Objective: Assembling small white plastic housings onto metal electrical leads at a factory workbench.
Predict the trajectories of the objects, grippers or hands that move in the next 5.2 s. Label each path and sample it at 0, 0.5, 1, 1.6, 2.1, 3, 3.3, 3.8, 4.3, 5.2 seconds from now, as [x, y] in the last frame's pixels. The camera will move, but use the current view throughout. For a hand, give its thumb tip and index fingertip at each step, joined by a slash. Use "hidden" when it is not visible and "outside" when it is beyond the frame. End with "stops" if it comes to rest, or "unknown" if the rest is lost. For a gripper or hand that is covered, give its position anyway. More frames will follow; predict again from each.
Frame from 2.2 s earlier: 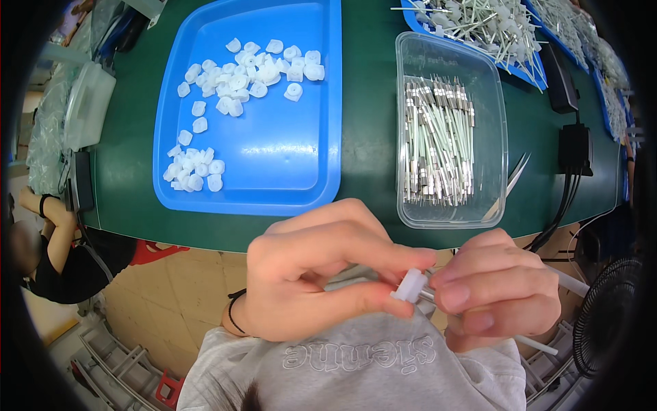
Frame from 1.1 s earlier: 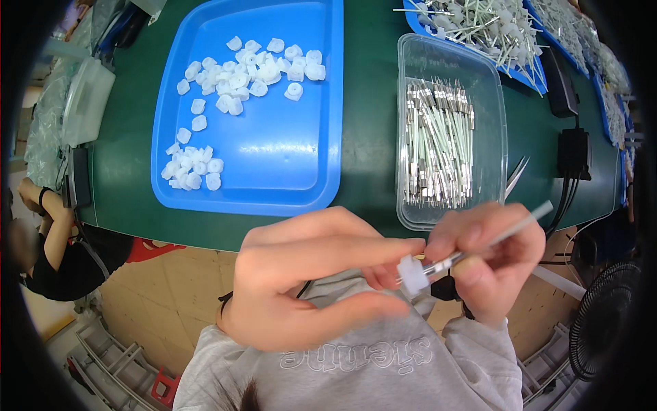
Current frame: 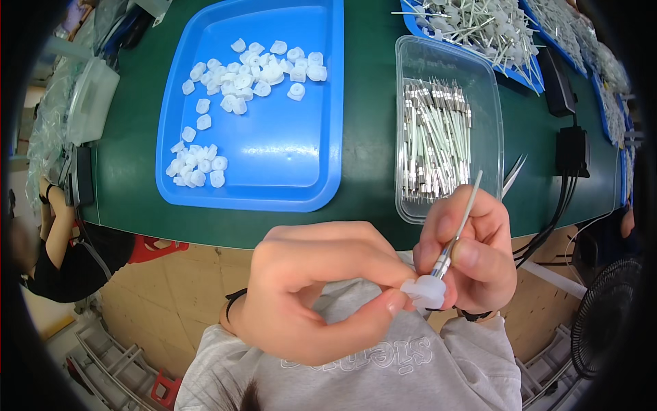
white plastic housing: [425, 291] [416, 289] [399, 311] [504, 52] hidden hidden hidden hidden hidden hidden
metal lead with pale sleeve: [457, 234] [462, 242] [463, 270] [551, 46] hidden hidden hidden hidden hidden hidden
left hand: [388, 297]/[411, 283] [400, 295]/[406, 277] [387, 307]/[393, 292] [245, 145]/[219, 107] [250, 144]/[226, 110] [254, 128]/[242, 107] [254, 127]/[242, 106] [255, 127]/[243, 106] [256, 127]/[242, 106] [250, 125]/[242, 105]
right hand: [458, 248]/[444, 228] [450, 266]/[447, 236] [432, 299]/[429, 284] [541, 56]/[518, 37] outside [493, 158]/[489, 137] [479, 118]/[469, 107] [477, 137]/[465, 127] [473, 136]/[471, 129] [484, 142]/[474, 131]

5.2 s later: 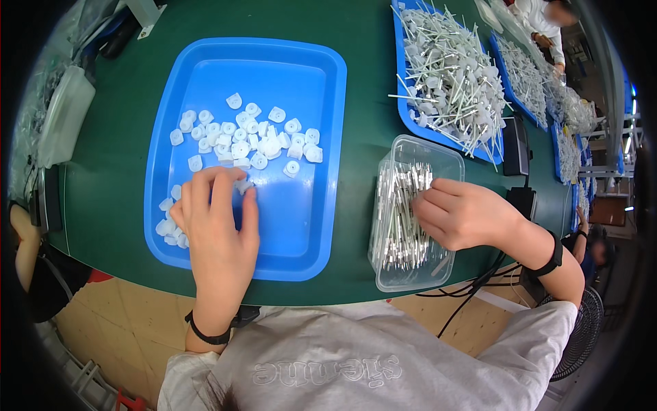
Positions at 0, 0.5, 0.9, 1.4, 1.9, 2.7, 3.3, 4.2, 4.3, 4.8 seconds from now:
white plastic housing: [243, 186] [240, 182] [241, 188] [323, 255] [395, 291] [381, 266] [394, 294] [389, 298] [390, 300] [394, 303]
small bunch of sleeved metal leads: [419, 200] [476, 224] [485, 245] [473, 280] [470, 330] [467, 322] [450, 325] [439, 329] [440, 332] [438, 336]
left hand: [245, 197]/[240, 177] [240, 194]/[242, 176] [239, 195]/[236, 180] [323, 278]/[304, 236] [382, 316]/[378, 280] [386, 287]/[390, 253] [388, 307]/[399, 283] [381, 312]/[386, 284] [382, 313]/[386, 286] [381, 317]/[388, 292]
right hand: [444, 218]/[437, 209] [467, 229]/[481, 214] [490, 246]/[499, 228] [470, 303]/[494, 273] [452, 350]/[482, 334] [451, 343]/[478, 325] [434, 342]/[462, 326] [420, 347]/[452, 331] [419, 347]/[451, 333] [411, 349]/[444, 333]

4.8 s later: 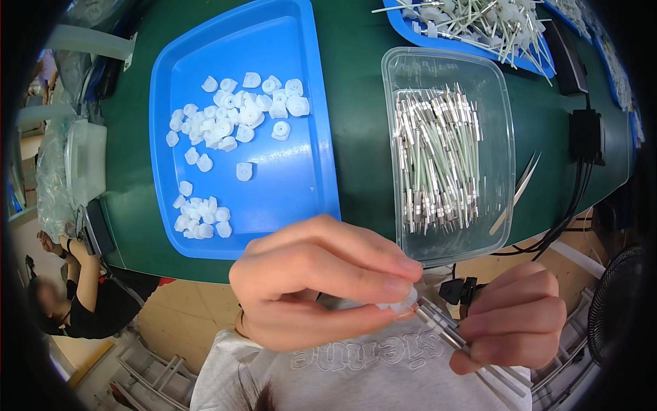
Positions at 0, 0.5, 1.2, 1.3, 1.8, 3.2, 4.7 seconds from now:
white plastic housing: [399, 300] [399, 308] [395, 317] [406, 314] [413, 312] [451, 352] [422, 299]
small bunch of sleeved metal leads: [467, 347] [466, 332] [459, 304] [461, 279] [441, 261] [499, 289] hidden
left hand: [392, 312]/[381, 289] [390, 309]/[381, 296] [390, 323]/[387, 300] [383, 325]/[389, 277] [385, 315]/[394, 282] [388, 403]/[392, 397] [300, 302]/[297, 278]
right hand: [429, 358]/[473, 347] [434, 345]/[469, 324] [431, 313]/[444, 302] [458, 280]/[456, 264] [448, 248]/[431, 246] [523, 317]/[506, 289] [451, 307]/[440, 291]

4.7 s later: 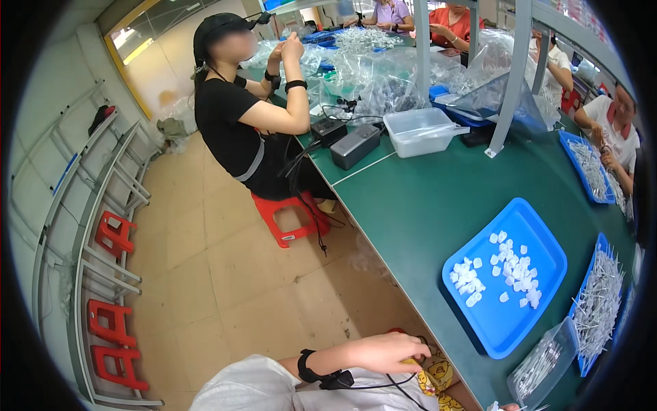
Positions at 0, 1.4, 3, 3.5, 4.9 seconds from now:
white plastic housing: [497, 407] outside hidden hidden hidden
left hand: [419, 367]/[427, 355] [327, 281]/[322, 279] [394, 333]/[396, 324] [406, 329]/[408, 322] [471, 355]/[460, 351]
right hand: outside/[507, 406] outside unknown

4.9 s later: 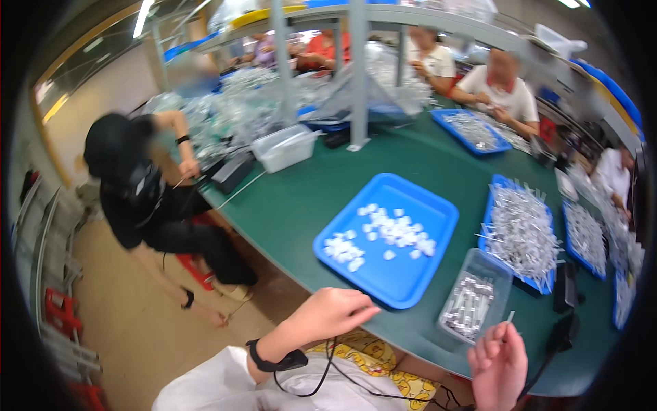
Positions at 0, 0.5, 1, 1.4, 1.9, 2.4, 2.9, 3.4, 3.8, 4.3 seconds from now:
small bunch of sleeved metal leads: [506, 327] [515, 342] [508, 343] [508, 344] [509, 343] [507, 350] [517, 334] stops
left hand: [373, 311]/[361, 311] [391, 264]/[393, 253] [384, 259]/[393, 252] [386, 259]/[395, 254] [391, 261]/[398, 255] [396, 262]/[400, 255] stops
right hand: [513, 326]/[501, 335] [520, 344]/[514, 343] [516, 340]/[507, 338] [517, 340]/[507, 342] [519, 343]/[507, 347] [527, 340]/[515, 350] [529, 341]/[518, 348] [534, 344]/[522, 354] stops

